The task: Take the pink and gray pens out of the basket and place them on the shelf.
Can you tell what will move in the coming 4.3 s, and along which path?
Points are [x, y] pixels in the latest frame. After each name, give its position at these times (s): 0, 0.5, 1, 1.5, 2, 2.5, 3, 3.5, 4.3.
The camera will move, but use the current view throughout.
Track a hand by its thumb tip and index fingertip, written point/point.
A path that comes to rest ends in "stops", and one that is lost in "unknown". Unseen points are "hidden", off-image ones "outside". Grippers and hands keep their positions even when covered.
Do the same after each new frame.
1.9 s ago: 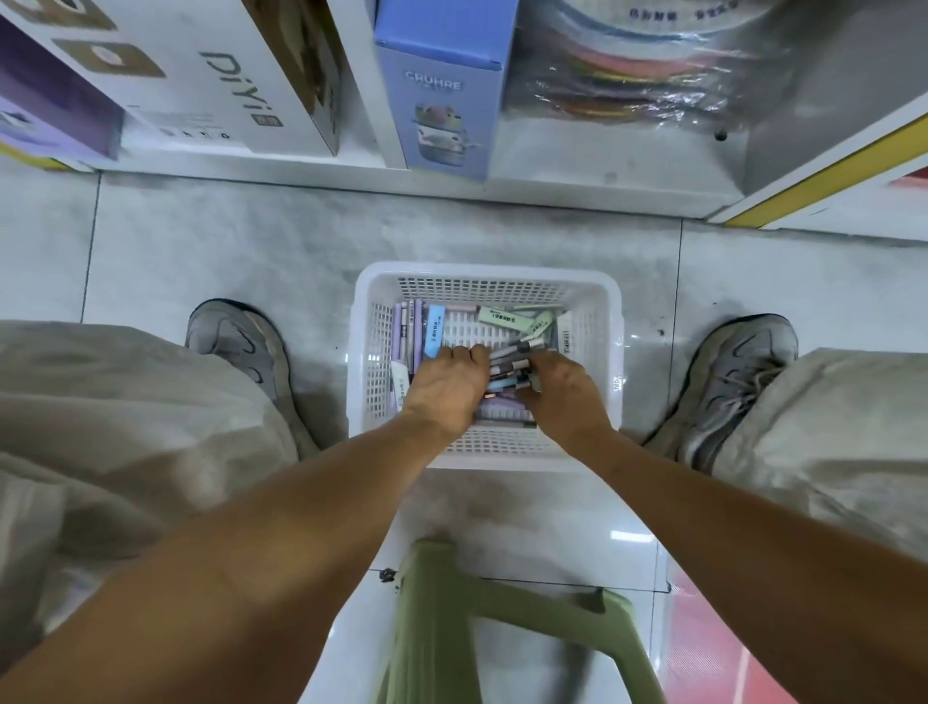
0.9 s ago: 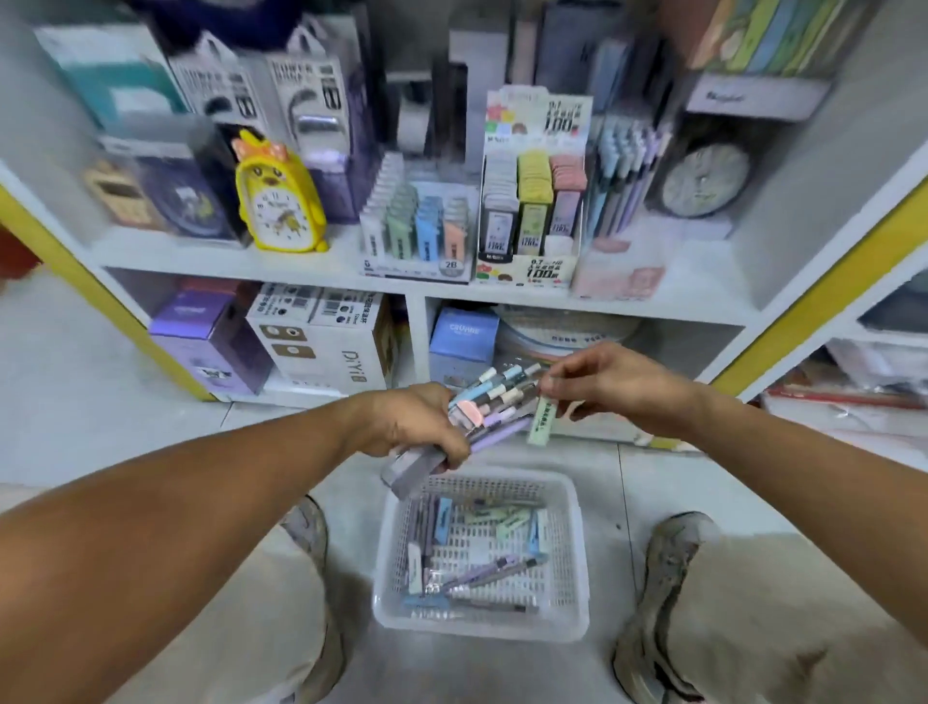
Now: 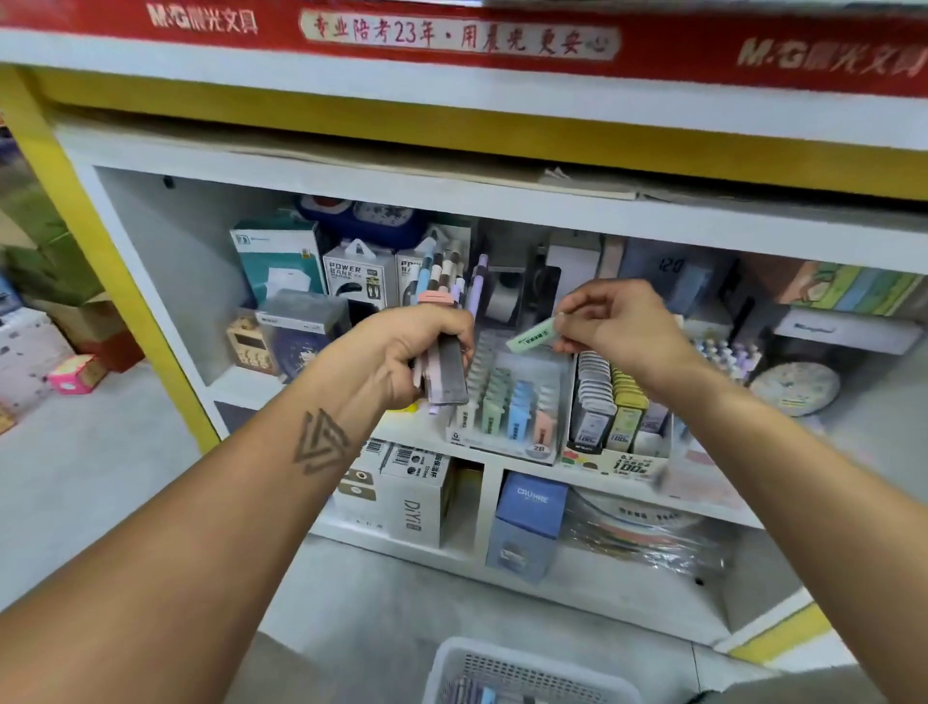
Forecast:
bunch of pastel pens and lead cases: [442, 322] [435, 331] [435, 335] [555, 356] [670, 385] [674, 393] [686, 394] [658, 386] [663, 394]
light green lead refill case: [532, 337] [508, 357] hidden hidden hidden hidden hidden hidden hidden
purple pen: [474, 293] [469, 304] [474, 303] [619, 358] [761, 383] [748, 404] hidden hidden hidden
pale lilac-gray pen: hidden hidden hidden hidden [727, 365] [731, 372] [736, 383] [774, 383] [743, 401]
clear lead case with pink cap: [442, 353] [434, 365] [431, 368] [545, 395] [653, 429] [661, 437] [671, 440] [645, 430] [648, 434]
left hand: [465, 356]/[463, 340] [456, 370]/[456, 354] [459, 371]/[460, 355] [585, 395]/[591, 382] [689, 432]/[698, 417] [699, 437]/[701, 425] [713, 443]/[716, 431] [681, 435]/[694, 420] [684, 440]/[699, 427]
right hand: [560, 323]/[560, 319] [521, 342]/[514, 346] [520, 355]/[497, 350] [660, 314]/[655, 313] [795, 346]/[781, 350] [753, 382]/[755, 385] [771, 346]/[757, 346] [779, 362]/[796, 349] [752, 375]/[772, 372]

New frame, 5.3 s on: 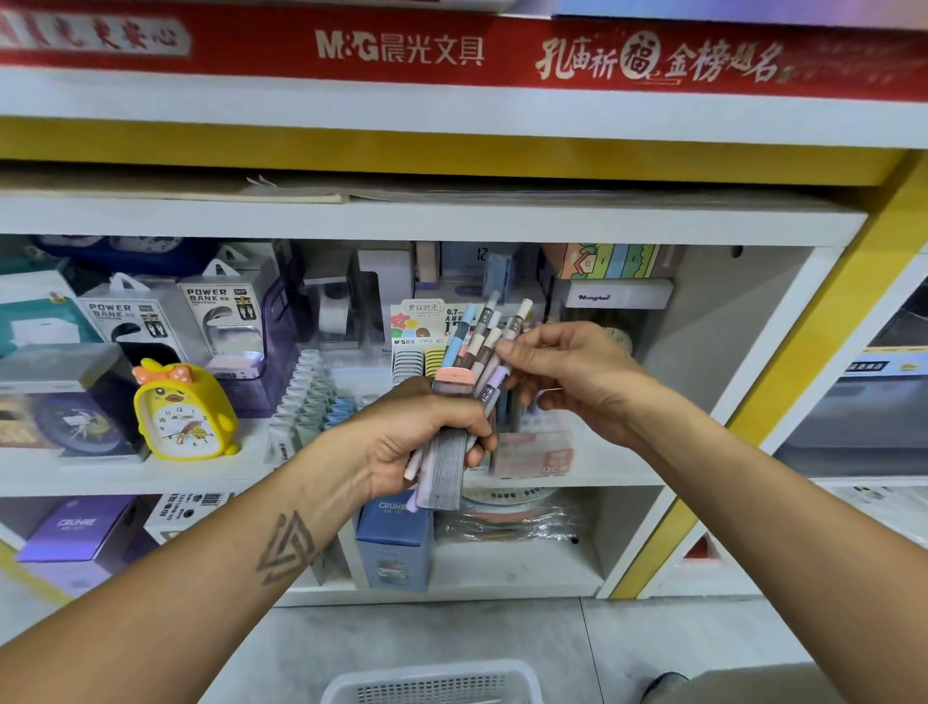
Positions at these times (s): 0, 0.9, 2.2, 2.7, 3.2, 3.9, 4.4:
purple pen: [486, 399] [505, 385] [540, 374] hidden hidden hidden hidden
pale pink pen: hidden hidden [501, 356] [503, 352] [547, 366] [535, 379] hidden
clear lead case with pink cap: [445, 440] [456, 421] [460, 435] [466, 431] [453, 421] [456, 429] [461, 435]
left hand: [488, 441]/[493, 421] [483, 399]/[484, 395] [491, 415]/[494, 405] [498, 404]/[504, 396] [481, 401]/[483, 391] [487, 406]/[491, 397] [496, 415]/[499, 408]
right hand: [494, 355]/[501, 368] [535, 340]/[538, 335] [541, 361]/[547, 356] [507, 363]/[509, 354] [552, 340]/[549, 335] [536, 355]/[524, 345] [522, 323]/[522, 324]

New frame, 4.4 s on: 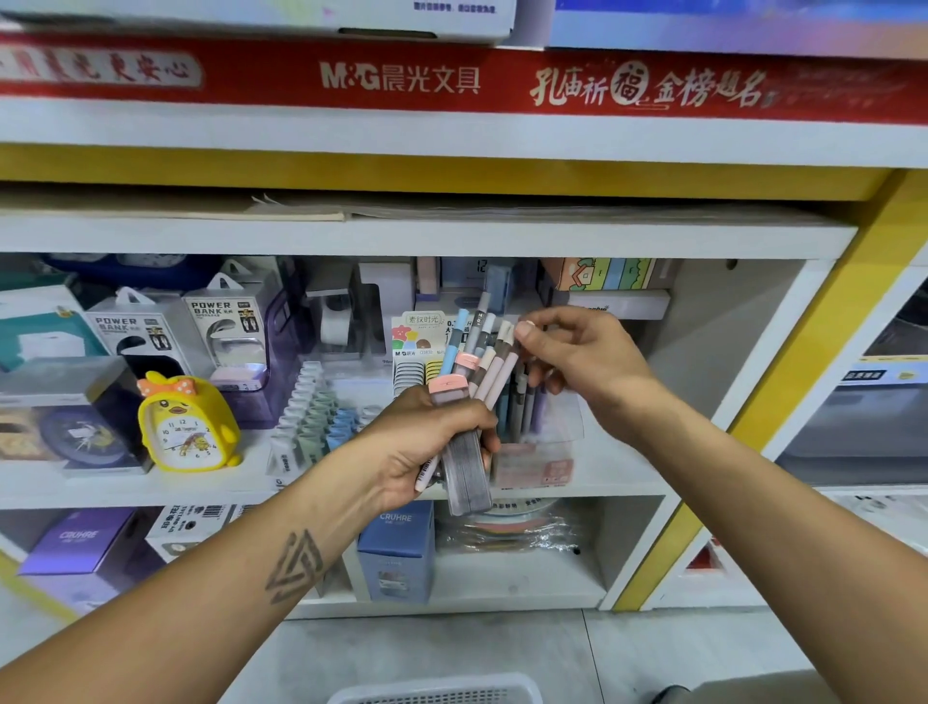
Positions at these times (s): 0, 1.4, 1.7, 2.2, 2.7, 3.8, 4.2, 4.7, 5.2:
pale pink pen: [502, 376] [548, 370] hidden hidden hidden hidden hidden hidden hidden
pale pink pen: [490, 369] [513, 385] [513, 384] [561, 371] [557, 384] hidden hidden hidden hidden
pale pink pen: hidden [497, 363] [498, 362] [496, 366] [505, 369] [565, 381] [560, 387] hidden hidden
pale pink pen: hidden hidden hidden hidden hidden hidden [495, 377] [502, 381] [553, 379]
right hand: [520, 335]/[520, 335] [550, 339]/[541, 354] [534, 352]/[530, 354] [571, 341]/[565, 341] [567, 360]/[566, 362] [570, 355]/[571, 342] [564, 357]/[567, 350] [513, 343]/[524, 366] [596, 322]/[588, 326]

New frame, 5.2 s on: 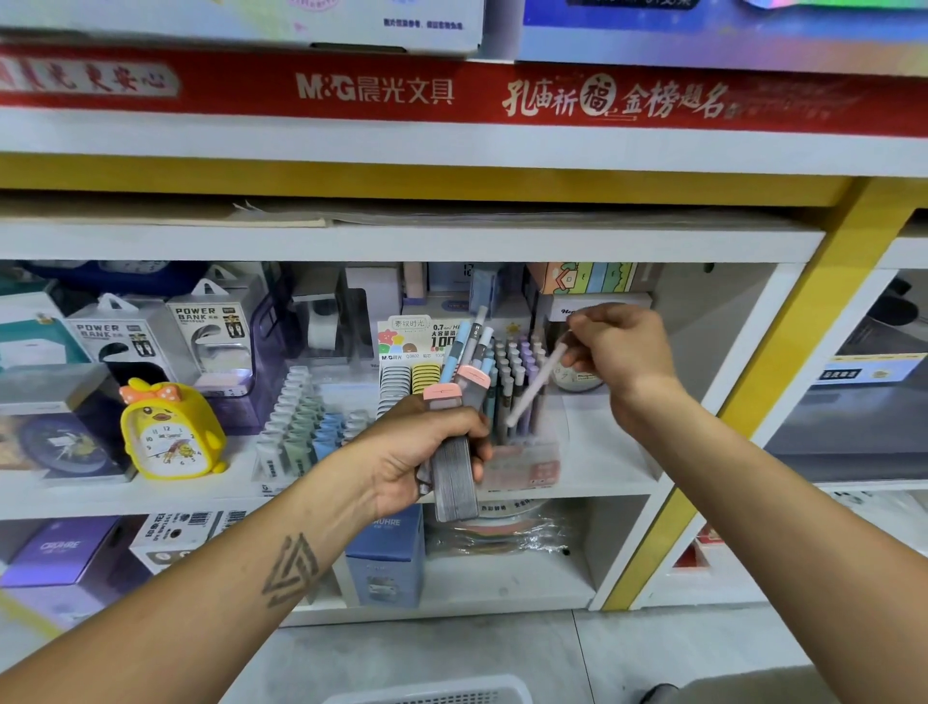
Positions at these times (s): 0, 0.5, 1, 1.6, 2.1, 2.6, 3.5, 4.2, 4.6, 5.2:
bunch of pastel pens and lead cases: [455, 406] [460, 407] [460, 406] [417, 393] [356, 400] [366, 403] [393, 374] [388, 385] [390, 386] [414, 385]
clear lead case with pink cap: [470, 395] [473, 394] [476, 393] [454, 382] [462, 390] [461, 399] hidden hidden hidden hidden
clear lead case with pink cap: [451, 453] [457, 453] [459, 452] [417, 432] [361, 433] [380, 432] [414, 445] [466, 407] [463, 419] hidden
light blue pen: hidden hidden hidden hidden hidden hidden hidden [401, 403] [405, 404] [432, 405]
left hand: [487, 437]/[491, 430] [494, 435]/[490, 430] [495, 437]/[493, 424] [447, 399]/[460, 389] [388, 401]/[380, 402] [405, 396]/[395, 399] [456, 409]/[447, 396] [421, 370]/[431, 394] [419, 375]/[428, 385] [443, 378]/[460, 391]
right hand: [579, 325]/[572, 329] [552, 358]/[550, 364] [530, 357]/[547, 377] [461, 345]/[473, 355] [461, 337]/[469, 342] [461, 364]/[457, 358] [395, 378]/[421, 376] [463, 376]/[481, 377] [457, 398]/[462, 389] [446, 355]/[450, 369]

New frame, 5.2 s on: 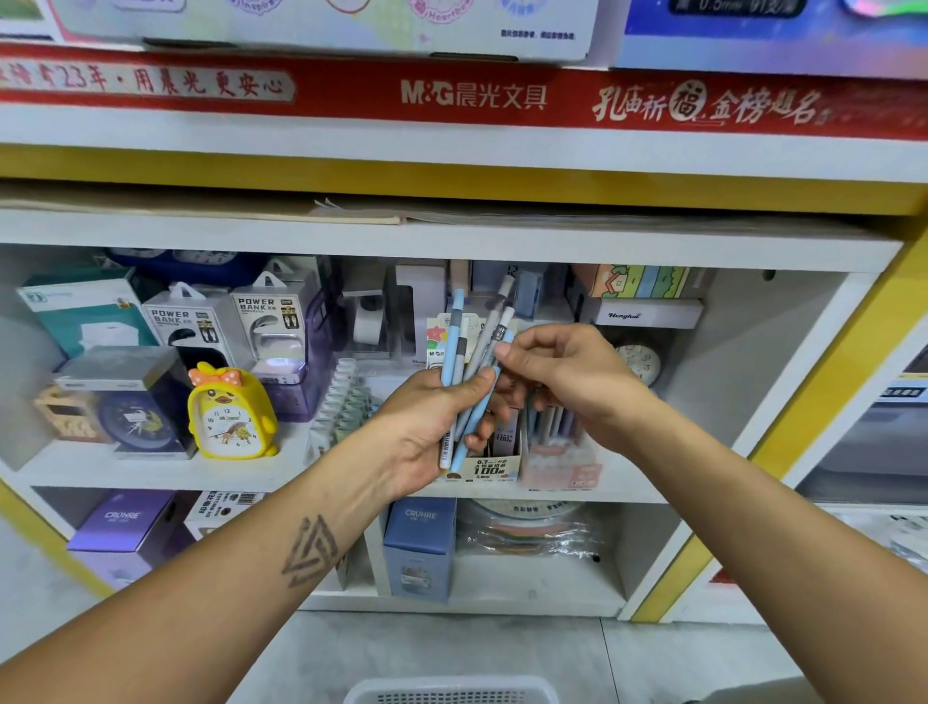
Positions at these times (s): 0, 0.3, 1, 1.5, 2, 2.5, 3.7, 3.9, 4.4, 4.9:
bunch of pastel pens and lead cases: [467, 380] [450, 367] [463, 375] [485, 390] [465, 374] [486, 379] [464, 394] [467, 393] [473, 394] [501, 402]
light blue pen: [483, 401] [552, 371] [538, 404] hidden hidden hidden hidden hidden hidden hidden
gray pen: [481, 341] [461, 349] [479, 356] [511, 369] [578, 378] [570, 400] [557, 404] [555, 407] [561, 404] hidden
gray pen: hidden hidden hidden hidden [481, 356] [504, 360] [463, 414] [468, 416] [478, 417] [504, 428]
light blue pen: [450, 361] [434, 356] [449, 363] [476, 372] [457, 365] [478, 370] [467, 371] [468, 372] [471, 374] [500, 382]
left hand: [496, 375]/[511, 388] [472, 361]/[494, 370] [489, 374]/[509, 389] [517, 393]/[535, 410] [494, 380]/[513, 399] [512, 388]/[532, 405] [498, 376]/[508, 400] [504, 386]/[527, 403] [503, 397]/[538, 406] [538, 408]/[569, 419]
right hand: [499, 352]/[501, 366] [564, 320]/[570, 307] [541, 386]/[549, 382] [547, 334]/[543, 329] [615, 324]/[613, 316] [582, 368]/[581, 364] [564, 379]/[561, 362] [560, 386]/[556, 370] [565, 377]/[565, 367] [542, 360]/[536, 348]

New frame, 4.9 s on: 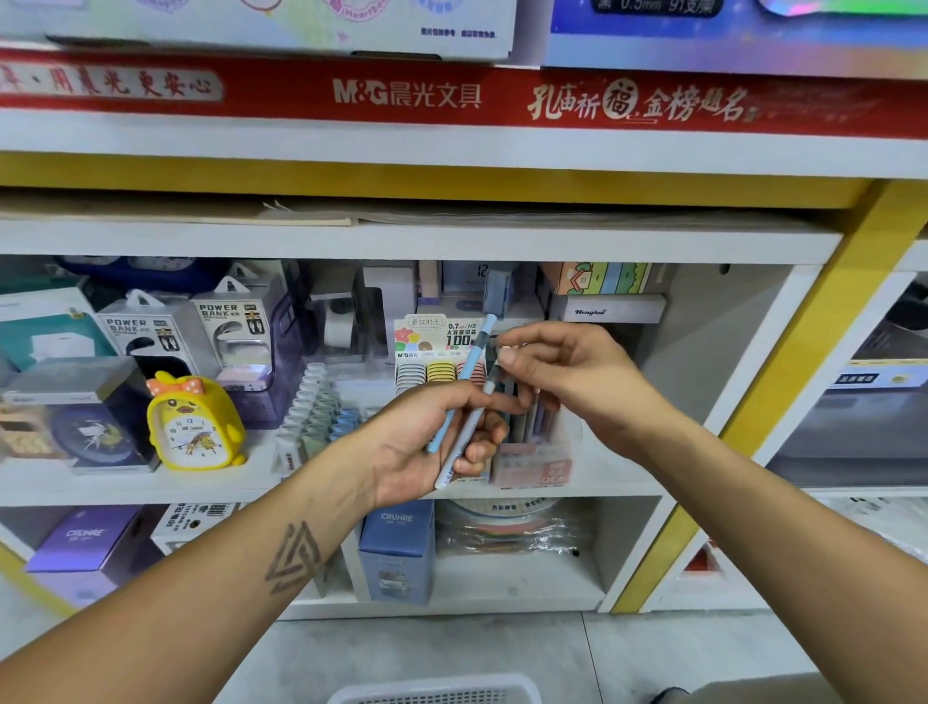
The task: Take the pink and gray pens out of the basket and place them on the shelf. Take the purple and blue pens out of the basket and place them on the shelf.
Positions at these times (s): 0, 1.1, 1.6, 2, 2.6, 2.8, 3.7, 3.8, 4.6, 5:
gray pen: [468, 428] [534, 410] [532, 413] hidden hidden hidden hidden hidden hidden hidden
light blue pen: [463, 382] [458, 380] [468, 391] [494, 395] [510, 409] [506, 414] hidden hidden hidden hidden
left hand: [499, 407]/[532, 417] [460, 377]/[462, 402] [473, 388]/[481, 411] [492, 400]/[501, 412] [478, 454]/[492, 393] [472, 458]/[492, 397] [445, 443]/[462, 414] [435, 460]/[448, 440] outside outside
right hand: [505, 359]/[499, 347] [537, 391]/[527, 383] [541, 388]/[544, 389] [530, 341]/[526, 333] [518, 387]/[514, 376] [512, 395]/[511, 391] [513, 386]/[491, 379] [495, 420]/[472, 416] outside outside

